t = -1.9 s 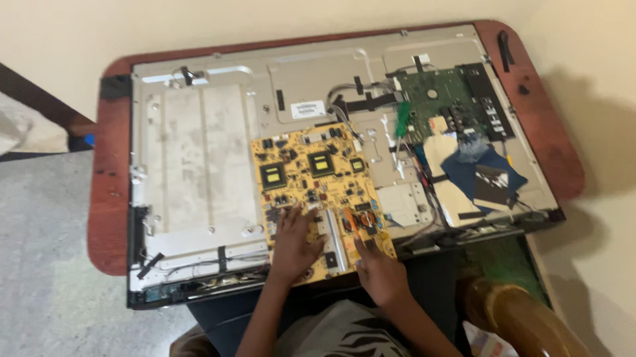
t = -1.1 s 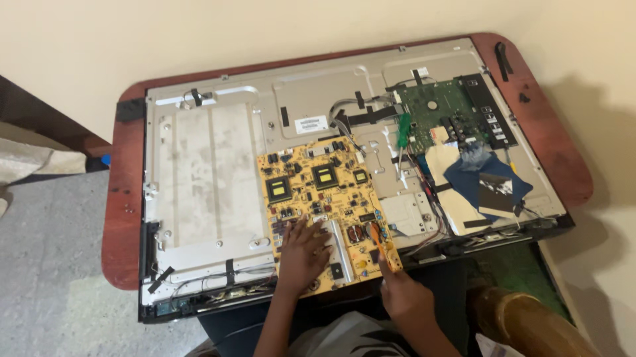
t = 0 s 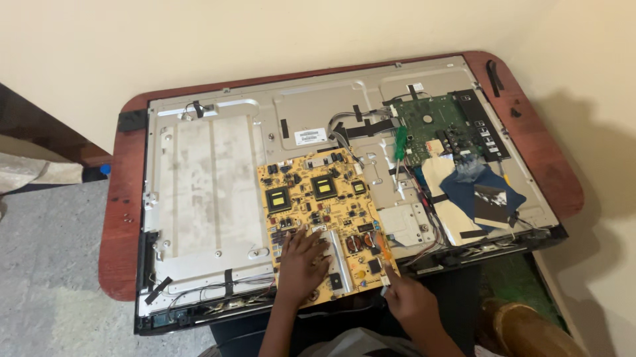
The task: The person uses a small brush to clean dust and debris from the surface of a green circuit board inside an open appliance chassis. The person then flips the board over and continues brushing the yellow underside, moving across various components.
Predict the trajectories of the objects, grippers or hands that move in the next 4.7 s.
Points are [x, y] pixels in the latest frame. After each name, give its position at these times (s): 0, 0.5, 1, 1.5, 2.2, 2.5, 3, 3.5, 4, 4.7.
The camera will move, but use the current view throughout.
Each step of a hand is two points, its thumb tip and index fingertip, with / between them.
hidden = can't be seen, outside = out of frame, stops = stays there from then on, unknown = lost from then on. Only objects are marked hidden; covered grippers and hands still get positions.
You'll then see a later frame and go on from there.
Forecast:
orange toothbrush: [388, 260] [388, 261] [354, 273] [348, 264] [345, 267] [346, 263] [348, 273] [360, 255] [349, 265] [344, 266]
left hand: [330, 260]/[328, 246] [380, 282]/[383, 282] [347, 283]/[345, 277] [347, 305]/[338, 271] [346, 304]/[336, 269] [348, 305]/[336, 271] [348, 309]/[338, 274] [359, 298]/[351, 267] [352, 304]/[339, 267] [341, 299]/[336, 268]
right hand: [390, 292]/[387, 264] [386, 297]/[390, 266] [378, 290]/[372, 266] [391, 247]/[389, 230] stops

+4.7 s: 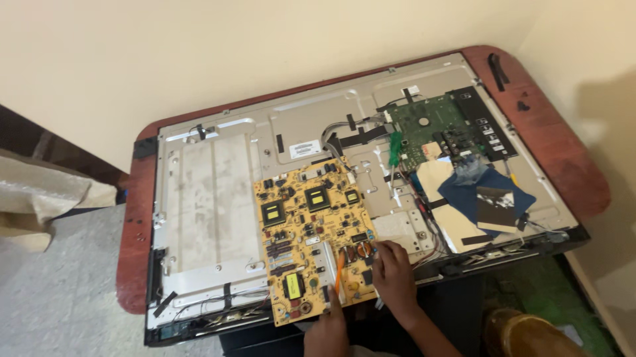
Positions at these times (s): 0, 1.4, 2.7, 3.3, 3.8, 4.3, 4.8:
orange toothbrush: [338, 279] [354, 275] [374, 269] [378, 273] [376, 270] [374, 267] [370, 268]
left hand: [336, 313]/[329, 281] [349, 309]/[347, 278] [384, 304]/[373, 277] [394, 321]/[373, 280] [394, 318]/[369, 276] [391, 318]/[368, 279] [390, 311]/[365, 277]

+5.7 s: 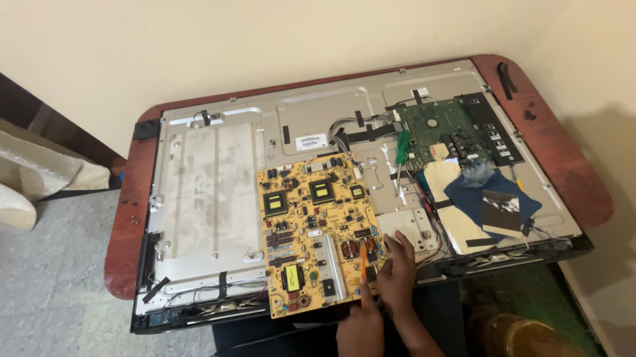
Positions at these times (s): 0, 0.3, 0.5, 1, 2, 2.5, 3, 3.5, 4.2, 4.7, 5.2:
orange toothbrush: [364, 270] [365, 276] [364, 261] [375, 271] [380, 268] [375, 257] [378, 256] [381, 275] [362, 260] [365, 274] [365, 255]
left hand: [370, 301]/[356, 274] [365, 308]/[355, 281] [378, 306]/[361, 277] [382, 300]/[368, 276] [383, 303]/[374, 277] [385, 294]/[372, 268] [391, 301]/[377, 276] [391, 307]/[381, 291] [376, 304]/[357, 276] [378, 308]/[359, 280] [378, 299]/[362, 273]
right hand: [394, 260]/[388, 235] [394, 260]/[387, 237] [394, 260]/[386, 237] [396, 259]/[389, 239] [389, 251]/[384, 240] [390, 249]/[384, 241] stops

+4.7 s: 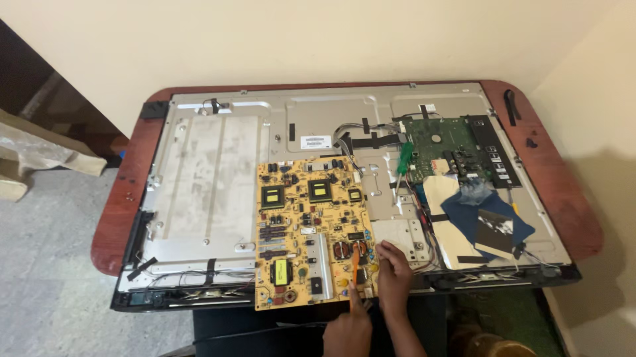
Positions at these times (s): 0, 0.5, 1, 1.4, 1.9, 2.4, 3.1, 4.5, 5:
orange toothbrush: [355, 275] [356, 256] [353, 265] [357, 260] [362, 278] [370, 257] [328, 266] [338, 261] [350, 270]
left hand: [363, 310]/[348, 281] [364, 301]/[351, 274] [370, 302]/[353, 276] [364, 309]/[358, 297] [366, 312]/[355, 284] [375, 301]/[364, 268] [333, 314]/[322, 277] [343, 306]/[335, 271] [357, 314]/[344, 274]

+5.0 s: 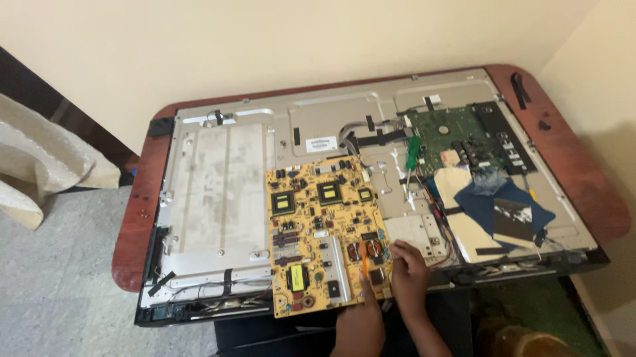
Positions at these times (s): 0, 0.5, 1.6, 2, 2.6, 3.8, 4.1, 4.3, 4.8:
orange toothbrush: [365, 269] [372, 274] [331, 312] [341, 320] [337, 315] [345, 307] [346, 307] [350, 318] [352, 277]
left hand: [375, 312]/[359, 273] [389, 331]/[377, 303] [296, 314]/[279, 264] [298, 314]/[280, 262] [296, 313]/[278, 262] [294, 314]/[282, 269] [295, 313]/[285, 273] [295, 310]/[284, 271] [293, 318]/[283, 261]
right hand: [397, 255]/[391, 245] [373, 282]/[375, 276] [342, 331]/[320, 297] [341, 334]/[320, 300] [338, 328]/[320, 299] [350, 319]/[344, 296] [349, 314]/[346, 293] [350, 318]/[351, 293] [361, 292]/[349, 267]

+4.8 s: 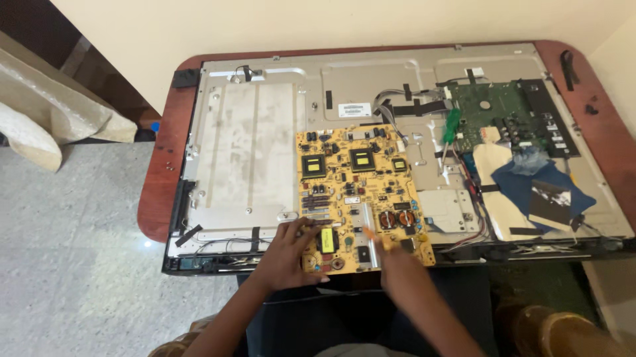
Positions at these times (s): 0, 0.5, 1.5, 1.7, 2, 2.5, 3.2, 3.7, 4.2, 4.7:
orange toothbrush: [381, 250] [368, 217] [376, 241] [370, 234] [379, 258] [400, 273] [393, 280] [416, 270] [417, 261] [417, 257]
right hand: [389, 265]/[378, 241] [374, 241]/[367, 220] [386, 254]/[372, 235] [382, 253]/[368, 230] [389, 276]/[375, 253] [403, 295]/[396, 263] [404, 304]/[397, 262] [415, 298]/[412, 264] [419, 282]/[418, 254] [420, 283]/[419, 255]

